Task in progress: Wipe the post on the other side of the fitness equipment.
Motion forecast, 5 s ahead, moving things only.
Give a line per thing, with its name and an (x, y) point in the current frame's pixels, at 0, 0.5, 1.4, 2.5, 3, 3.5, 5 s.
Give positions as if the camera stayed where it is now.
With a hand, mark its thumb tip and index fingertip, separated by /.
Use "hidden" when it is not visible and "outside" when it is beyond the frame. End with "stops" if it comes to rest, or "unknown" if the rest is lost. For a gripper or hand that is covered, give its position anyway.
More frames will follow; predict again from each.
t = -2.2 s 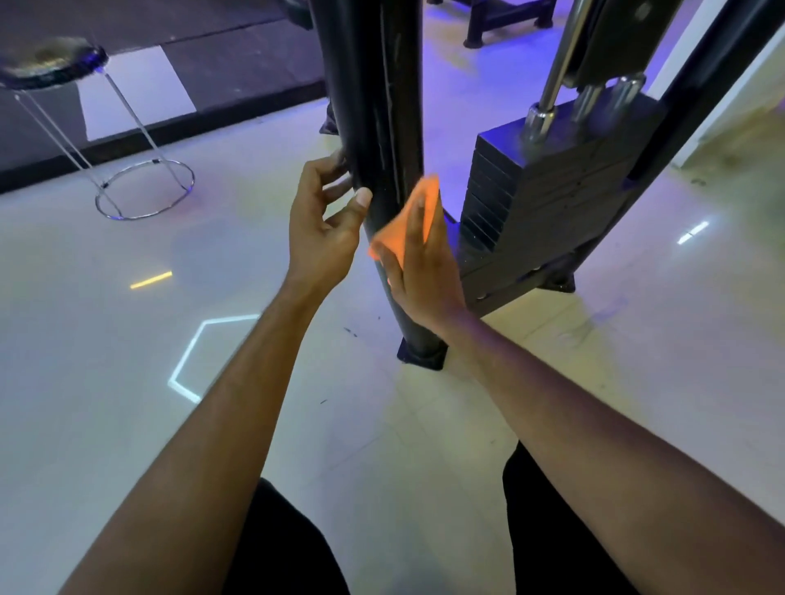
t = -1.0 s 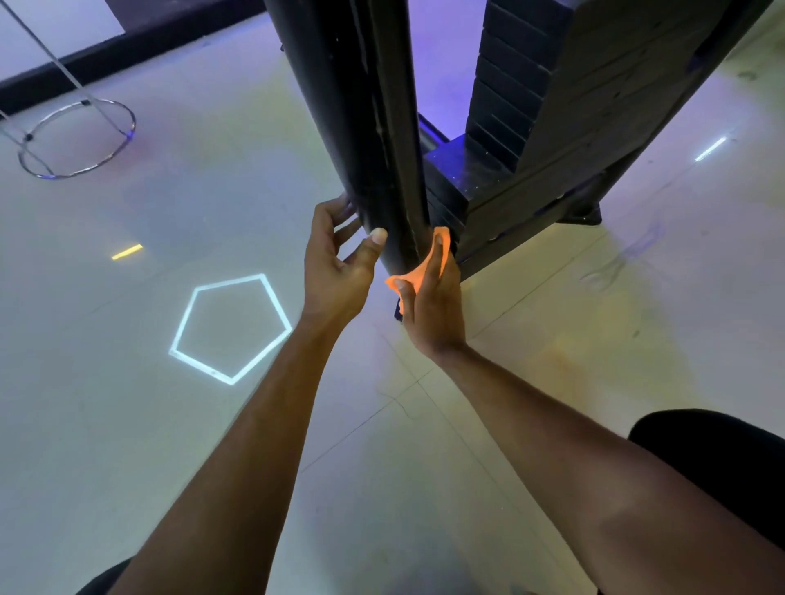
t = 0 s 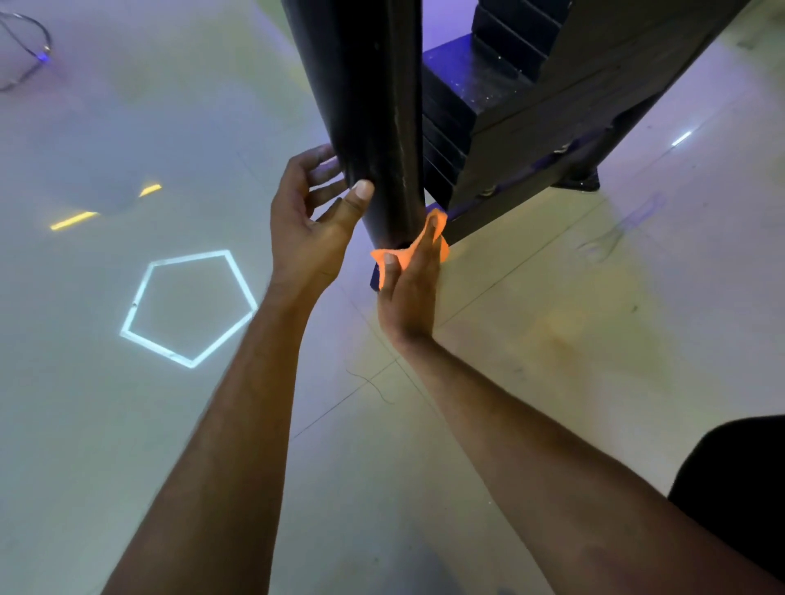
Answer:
orange cleaning cloth: (412, 250) (394, 189) (384, 142) (346, 114) (325, 105) outside hidden
left hand: (365, 185)/(333, 158) (299, 76)/(328, 103) (301, 43)/(327, 5) (298, 35)/outside outside outside outside
right hand: (394, 246)/(437, 217) (359, 190)/(427, 155) (347, 138)/(439, 91) (315, 85)/(421, 86) (307, 78)/(410, 70) outside unknown

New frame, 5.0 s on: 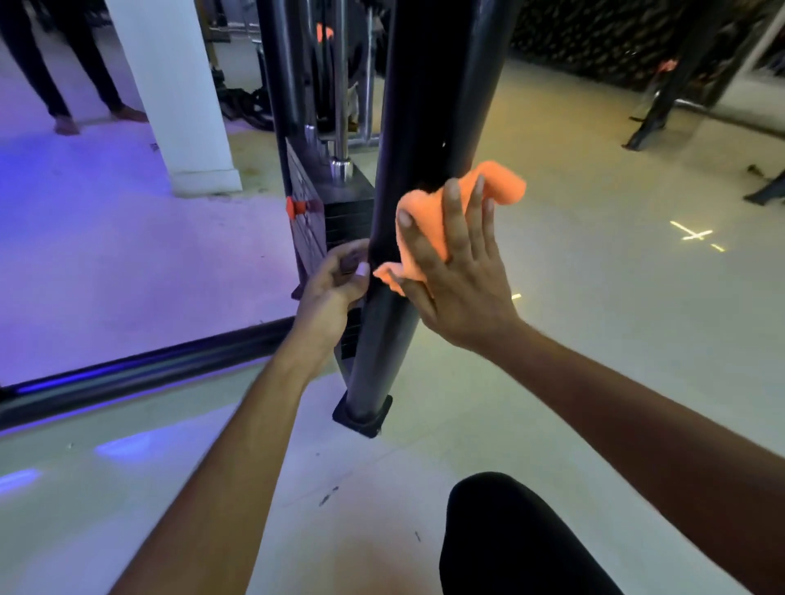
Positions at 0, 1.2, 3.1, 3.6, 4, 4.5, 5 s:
orange cleaning cloth: (444, 221) outside hidden hidden hidden hidden hidden
left hand: (361, 274)/(370, 245) outside unknown
right hand: (389, 273)/(403, 206) outside unknown

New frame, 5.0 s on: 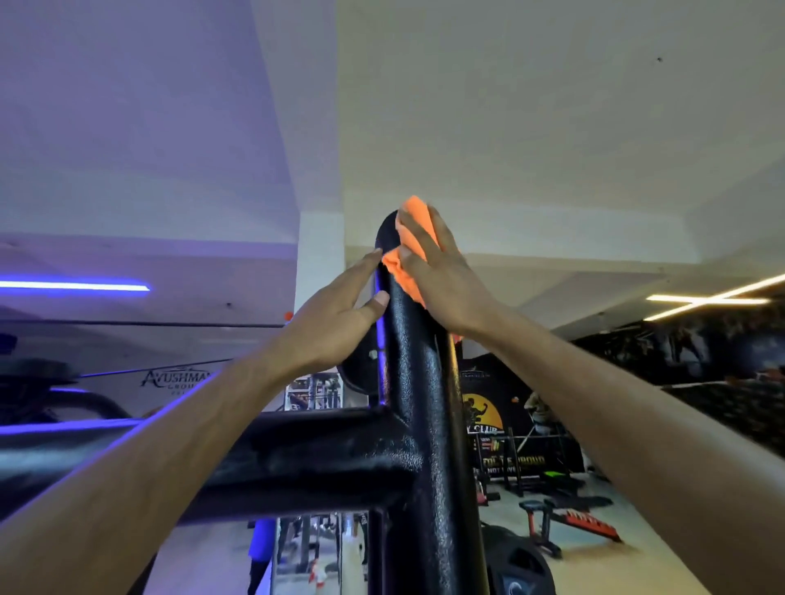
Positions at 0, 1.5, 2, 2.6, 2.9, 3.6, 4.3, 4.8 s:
orange cleaning cloth: (415, 252) (451, 384) (417, 430) (394, 423) (370, 445) (321, 451) (233, 474) (240, 459)
left hand: (383, 291)/(380, 244) (347, 434)/(347, 416) (239, 457)/(255, 420) (169, 453)/(204, 414) (158, 461)/(199, 417) (77, 445)/(122, 421) (14, 445)/(62, 428) outside/(29, 426)
right hand: (393, 250)/(390, 212) (399, 400)/(389, 346) (326, 440)/(333, 383) (305, 432)/(335, 389) (286, 449)/(313, 392) (244, 444)/(260, 395) (154, 471)/(180, 412) (157, 440)/(190, 394)

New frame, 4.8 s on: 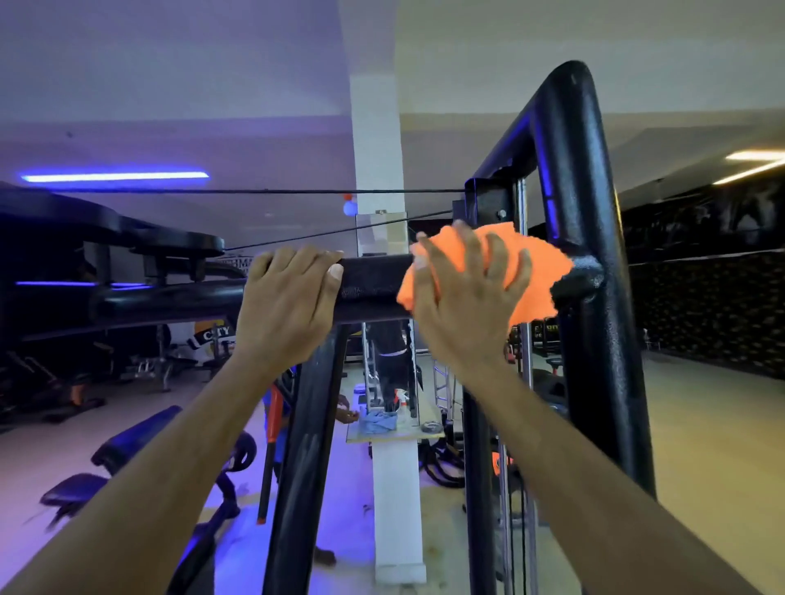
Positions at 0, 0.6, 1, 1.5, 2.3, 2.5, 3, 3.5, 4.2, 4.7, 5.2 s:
orange cleaning cloth: (483, 272) (409, 283) (389, 282) (397, 285) (413, 281) (423, 281) (570, 272) (377, 289) (315, 278) (309, 284) (308, 280)
left hand: (329, 266)/(330, 258) (292, 273)/(297, 263) (268, 271)/(289, 258) (266, 272)/(288, 257) (262, 272)/(285, 261) (321, 289)/(331, 269) (410, 293)/(409, 256) (272, 290)/(261, 252) (230, 290)/(255, 271) (215, 279)/(255, 274) (208, 288)/(247, 278)
right hand: (429, 261)/(432, 234) (350, 302)/(353, 259) (335, 290)/(337, 255) (358, 284)/(362, 247) (354, 276)/(375, 240) (374, 296)/(377, 253) (521, 273)/(528, 236) (330, 307)/(322, 267) (262, 273)/(270, 230) (254, 284)/(269, 235) (266, 283)/(272, 244)

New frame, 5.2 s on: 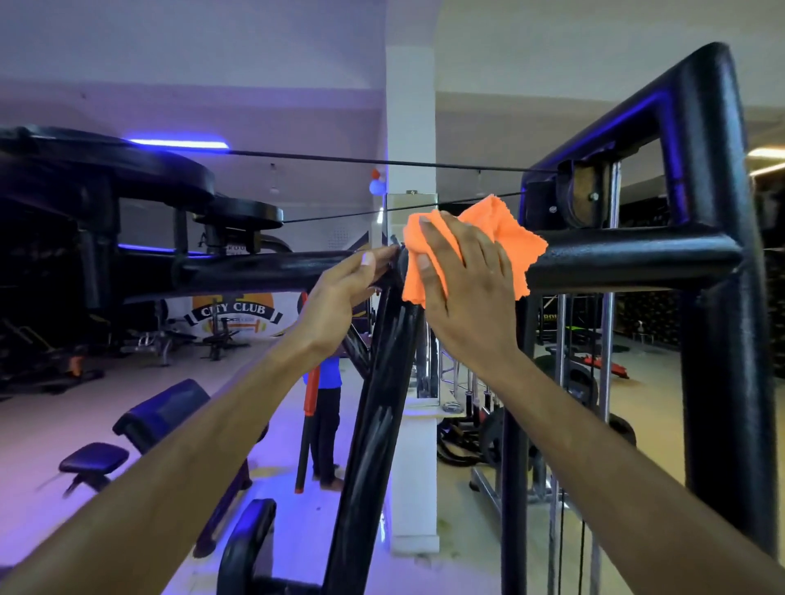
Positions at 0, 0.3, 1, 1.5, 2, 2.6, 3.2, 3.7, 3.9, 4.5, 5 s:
orange cleaning cloth: (472, 252) (442, 262) (353, 291) (361, 259) (362, 264) (324, 270) (300, 268) (292, 270) (245, 268) (241, 273) (220, 270)
left hand: (370, 256)/(395, 247) (345, 265)/(369, 258) (282, 272)/(292, 263) (309, 266)/(313, 256) (288, 263)/(289, 256) (297, 261)/(303, 250) (309, 259)/(299, 253) (307, 274)/(312, 252) (259, 260)/(260, 251) (255, 272)/(250, 253) (230, 261)/(232, 251)
right hand: (431, 253)/(432, 214) (410, 269)/(414, 229) (338, 280)/(345, 264) (340, 255)/(346, 238) (338, 266)/(340, 244) (314, 271)/(321, 239) (351, 267)/(349, 250) (339, 255)/(345, 254) (324, 255)/(326, 250) (314, 257)/(325, 254) (286, 254)/(295, 255)

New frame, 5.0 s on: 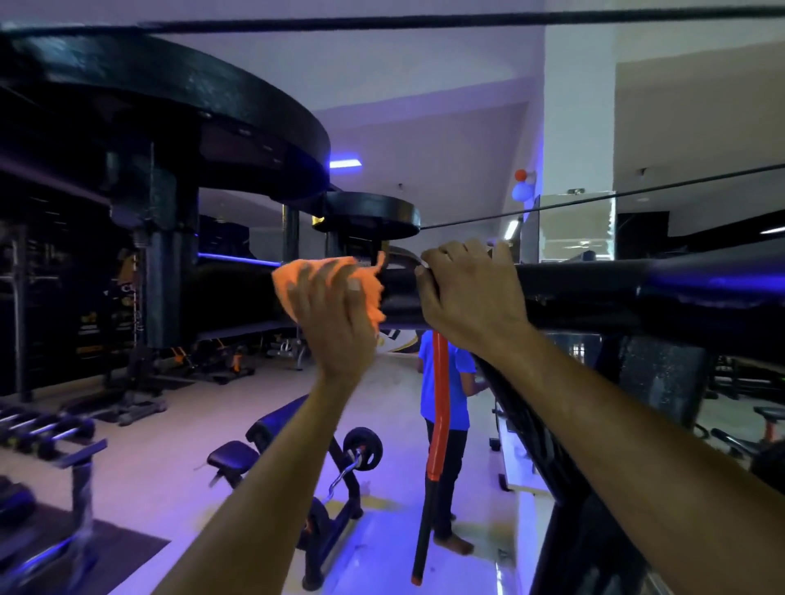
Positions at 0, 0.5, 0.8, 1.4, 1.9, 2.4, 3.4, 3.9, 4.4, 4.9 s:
orange cleaning cloth: (330, 292) (329, 297) (352, 294) (353, 294) (321, 290) (385, 297) (509, 409) (539, 465) (588, 416) (620, 394)
left hand: (344, 278)/(348, 264) (340, 287)/(349, 269) (359, 283)/(368, 267) (367, 280)/(372, 269) (333, 270)/(343, 267) (410, 293)/(410, 267) (543, 436)/(541, 385) (564, 504)/(578, 457) (627, 455)/(640, 394) (666, 437)/(677, 374)
right hand: (429, 267)/(440, 270) (418, 266)/(435, 279) (424, 264)/(439, 281) (424, 264)/(439, 280) (418, 267)/(435, 280) (448, 284)/(452, 270) (616, 457)/(644, 396) (634, 489)/(653, 431) (677, 451)/(699, 397) (720, 429)/(720, 380)

